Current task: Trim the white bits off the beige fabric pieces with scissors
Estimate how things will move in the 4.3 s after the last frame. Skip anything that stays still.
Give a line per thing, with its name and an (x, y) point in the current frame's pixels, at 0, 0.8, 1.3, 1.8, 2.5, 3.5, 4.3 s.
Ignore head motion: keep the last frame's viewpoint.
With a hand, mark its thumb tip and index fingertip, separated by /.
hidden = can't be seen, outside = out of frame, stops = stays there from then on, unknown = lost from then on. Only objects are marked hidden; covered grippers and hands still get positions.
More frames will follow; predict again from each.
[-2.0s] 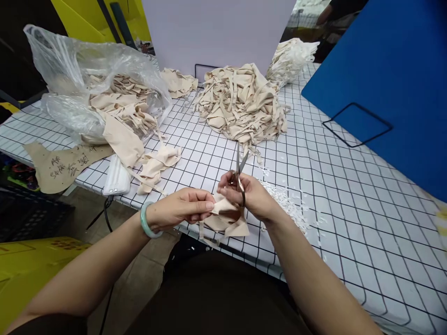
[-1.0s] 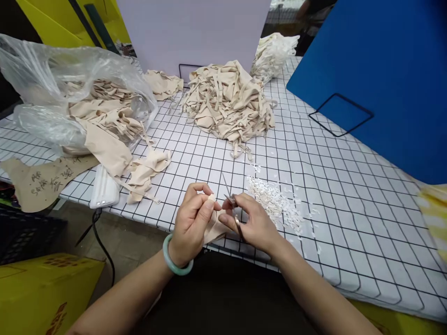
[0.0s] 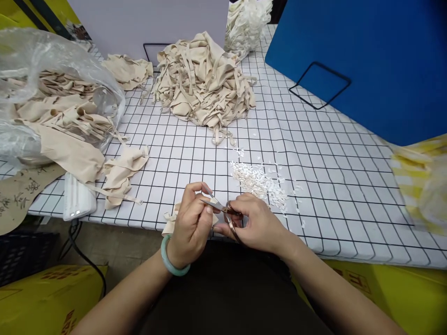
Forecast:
metal scissors: (224, 210) (271, 204) (190, 213) (206, 194) (227, 170) (196, 193) (192, 165)
beige fabric piece: (206, 214) (211, 213) (186, 224) (212, 113) (195, 69) stops
beige fabric piece: (124, 171) (124, 171) (124, 171) (124, 171) (114, 178) (150, 188) (141, 193)
left hand: (209, 205)/(220, 215) (214, 184)/(218, 197) (176, 221)/(185, 215) (217, 97)/(211, 77) (153, 166)/(162, 162) (186, 200)/(190, 205) (188, 193)/(190, 189)
right hand: (210, 227)/(237, 227) (248, 207)/(260, 206) (194, 225)/(195, 219) unknown

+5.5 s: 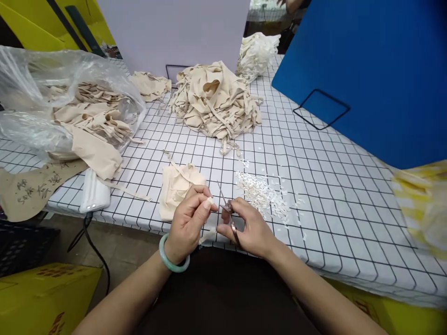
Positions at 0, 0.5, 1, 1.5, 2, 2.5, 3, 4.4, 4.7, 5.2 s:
metal scissors: (228, 207) (231, 219) (231, 217) (251, 216) (271, 200) (206, 187) (222, 161) (233, 213) (232, 212) (250, 214)
beige fabric piece: (179, 189) (198, 188) (201, 187) (214, 186) (202, 197) (190, 204) (197, 203) (206, 198) (204, 198) (216, 198)
left hand: (208, 200)/(214, 213) (221, 208)/(223, 222) (223, 209)/(229, 221) (242, 207)/(246, 217) (185, 178)/(193, 176) (197, 183)/(200, 182) (196, 191)/(195, 203) (220, 202)/(229, 213) (221, 205)/(228, 218) (241, 206)/(249, 216)
right hand: (213, 226)/(225, 222) (219, 234)/(241, 235) (218, 231)/(244, 235) (241, 219)/(264, 234) (255, 205)/(271, 211) (207, 195)/(211, 193) (203, 181)/(208, 174) (219, 225)/(244, 230) (220, 222)/(242, 230) (240, 215)/(262, 234)

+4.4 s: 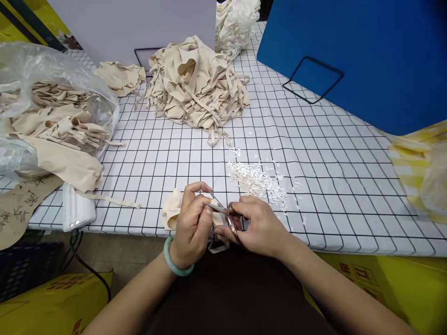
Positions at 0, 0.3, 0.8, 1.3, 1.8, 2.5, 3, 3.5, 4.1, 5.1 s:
metal scissors: (226, 212) (225, 211) (245, 209) (228, 219) (209, 206) (214, 166) (209, 169) (200, 197) (220, 219) (224, 208)
beige fabric piece: (183, 211) (181, 211) (180, 211) (188, 207) (191, 203) (202, 203) (206, 202) (202, 219) (204, 215) (207, 215)
left hand: (208, 205)/(220, 215) (211, 207)/(219, 221) (232, 204)/(243, 214) (179, 213)/(169, 188) (168, 188)/(166, 186) (180, 210)/(185, 215) (191, 215)/(203, 220) (186, 206)/(199, 218) (202, 216)/(210, 227) (196, 210)/(204, 220)
right hand: (212, 228)/(239, 228) (212, 225)/(238, 228) (234, 212)/(259, 227) (222, 225)/(230, 212) (214, 214)/(215, 212) (195, 189)/(200, 179) (196, 190)/(199, 180) (185, 221)/(190, 207) (210, 241)/(237, 234) (218, 218)/(241, 222)

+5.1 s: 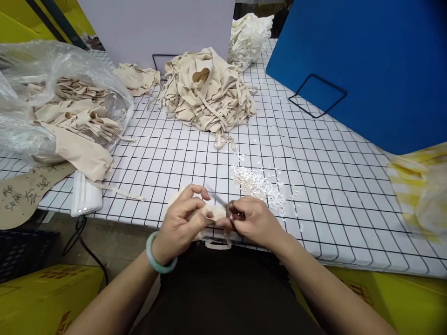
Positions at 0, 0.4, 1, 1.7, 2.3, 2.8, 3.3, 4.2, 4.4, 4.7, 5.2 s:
metal scissors: (226, 207) (218, 203) (248, 35) (254, 169) (250, 183) (226, 187) (204, 191) (225, 197) (218, 193) (221, 190) (203, 184)
beige fabric piece: (207, 214) (189, 204) (201, 48) (201, 63) stops
beige fabric piece: hidden hidden hidden hidden hidden hidden (72, 124) (192, 199) (192, 198) (187, 197) (190, 211)
left hand: (202, 204)/(208, 214) (180, 210)/(182, 189) (209, 72)/(201, 44) (235, 158)/(242, 151) (230, 175)/(230, 167) (124, 135)/(111, 124) (91, 104)/(90, 105) (153, 161)/(157, 162) (151, 164)/(154, 163) (153, 157)/(152, 160) (190, 202)/(186, 206)
right hand: (220, 215)/(241, 221) (210, 215)/(215, 202) (221, 67)/(227, 66) (246, 179)/(247, 174) (242, 190)/(240, 185) unknown

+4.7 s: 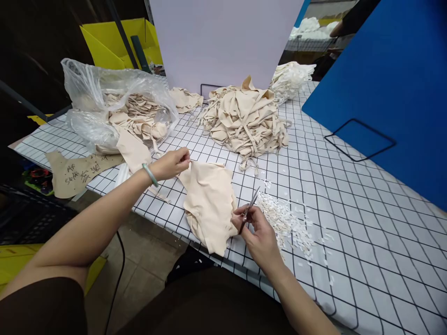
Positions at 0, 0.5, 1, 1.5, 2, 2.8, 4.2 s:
metal scissors: (247, 210) (234, 200) (242, 208) (251, 209) (261, 230) (268, 246) (285, 246)
beige fabric piece: (211, 208) (220, 221) (223, 216) (228, 213) (239, 214) (243, 211) (226, 221)
left hand: (189, 165)/(188, 167) (224, 213)/(218, 215) (232, 214)/(234, 225) (232, 214)/(239, 226) (245, 214)/(249, 231) (259, 228)/(262, 245) (207, 201)/(208, 200)
right hand: (234, 217)/(237, 213) (224, 209)/(228, 197) (237, 211)/(241, 203) (229, 217)/(238, 212) (244, 245)/(255, 235) (254, 257)/(279, 266) (263, 243)/(275, 239)

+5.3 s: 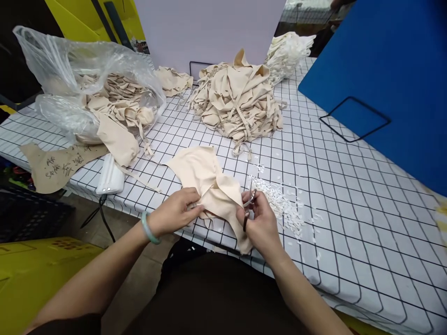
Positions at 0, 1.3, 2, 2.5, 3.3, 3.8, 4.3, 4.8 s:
metal scissors: (250, 202) (247, 212) (257, 230) (257, 230) (285, 235) (226, 227) (322, 32) (233, 158)
beige fabric piece: (223, 201) (230, 216) (239, 210) (240, 206) (253, 210) (217, 205) (258, 73) (232, 76)
beige fabric piece: (193, 167) (193, 167) (193, 167) (193, 167) (193, 167) (193, 167) (193, 167) (199, 179)
left hand: (211, 209)/(202, 217) (232, 207)/(239, 223) (246, 214)/(249, 231) (250, 218)/(255, 235) (281, 223)/(278, 240) (198, 197)/(201, 207) (242, 78)/(249, 82) (167, 161)/(165, 160)
right hand: (235, 209)/(242, 201) (232, 226)/(243, 218) (243, 239)/(266, 248) (241, 237)/(267, 251) (271, 233)/(292, 254) (230, 230)/(232, 224) (279, 68)/(288, 60) (223, 165)/(227, 159)

